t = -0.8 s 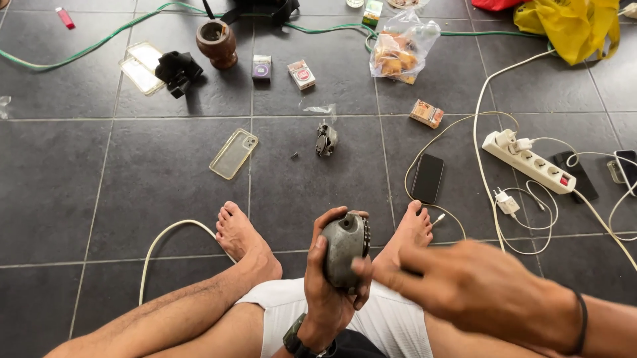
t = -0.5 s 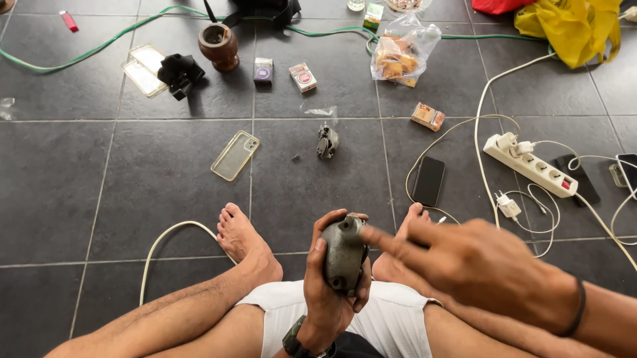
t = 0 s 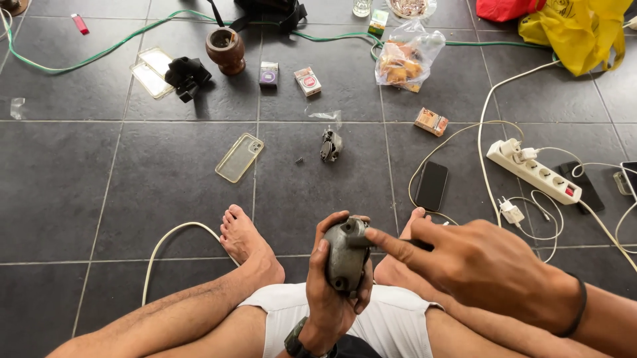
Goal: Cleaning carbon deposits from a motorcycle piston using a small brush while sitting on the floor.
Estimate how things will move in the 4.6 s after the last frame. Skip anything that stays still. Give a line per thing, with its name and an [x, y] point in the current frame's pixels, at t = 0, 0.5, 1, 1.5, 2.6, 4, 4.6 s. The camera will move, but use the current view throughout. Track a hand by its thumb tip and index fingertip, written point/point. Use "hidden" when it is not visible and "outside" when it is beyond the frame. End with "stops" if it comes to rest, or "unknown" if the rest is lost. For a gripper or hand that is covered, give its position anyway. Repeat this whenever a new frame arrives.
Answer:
small black brush: [422, 245] [422, 237] [424, 241] [424, 233] [404, 250] [405, 234] [406, 234]
left hand: [324, 240]/[347, 217] [325, 238]/[348, 216] [324, 238]/[347, 216] [336, 241]/[361, 222] [339, 241]/[364, 220] [332, 239]/[357, 221] [333, 242]/[359, 223]
right hand: [398, 275]/[371, 229] [409, 268]/[372, 223] [405, 273]/[373, 232] [374, 282]/[395, 264] [363, 261]/[390, 270] [357, 261]/[374, 262] [358, 264]/[373, 268]

